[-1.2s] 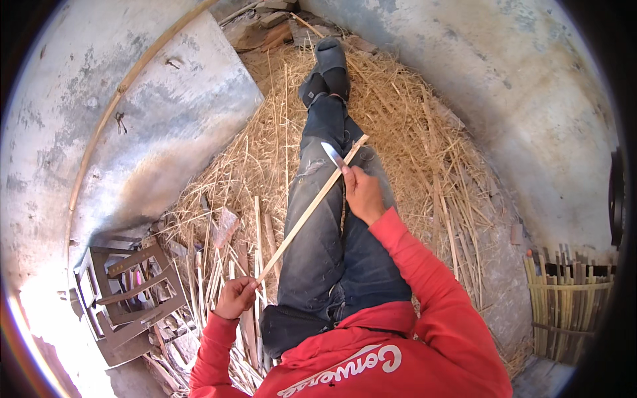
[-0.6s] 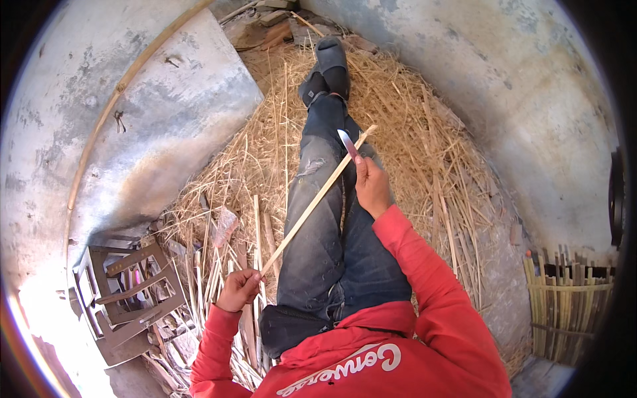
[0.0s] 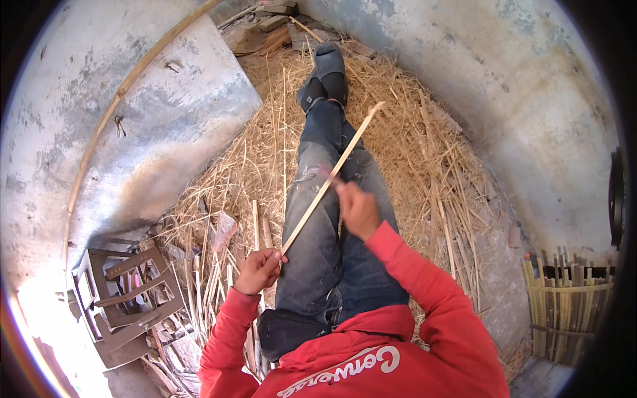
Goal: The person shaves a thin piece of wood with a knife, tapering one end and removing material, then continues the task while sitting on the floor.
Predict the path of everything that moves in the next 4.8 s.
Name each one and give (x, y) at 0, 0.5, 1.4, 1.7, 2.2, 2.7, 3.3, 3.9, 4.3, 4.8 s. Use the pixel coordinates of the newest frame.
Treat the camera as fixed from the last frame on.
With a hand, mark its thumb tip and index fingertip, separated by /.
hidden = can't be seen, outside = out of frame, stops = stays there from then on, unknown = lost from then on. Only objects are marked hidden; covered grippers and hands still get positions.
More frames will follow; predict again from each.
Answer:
thin wooden strip: (331, 177) (329, 178) (328, 180) (338, 160) (331, 181) (339, 159) (352, 149) (318, 184) (332, 166) (361, 141)
knife with pink handle: (334, 181) (337, 178) (352, 160) (319, 199) (373, 123) (328, 177) (332, 182) (338, 154) (331, 174) (341, 180)
left hand: (279, 253)/(285, 263) (281, 256)/(276, 244) (267, 271)/(268, 261) (282, 251)/(281, 240) (261, 274)/(263, 261) (283, 251)/(283, 239) (293, 238)/(292, 225) (254, 278)/(254, 266) (269, 260)/(270, 248) (295, 227)/(295, 211)
right hand: (342, 187)/(347, 195) (344, 184)/(349, 194) (355, 166)/(357, 177) (328, 201)/(335, 208) (375, 131)/(374, 137) (334, 183)/(339, 192) (337, 185)/(343, 198) (345, 156)/(348, 167) (336, 179)/(341, 189) (336, 188)/(344, 200)

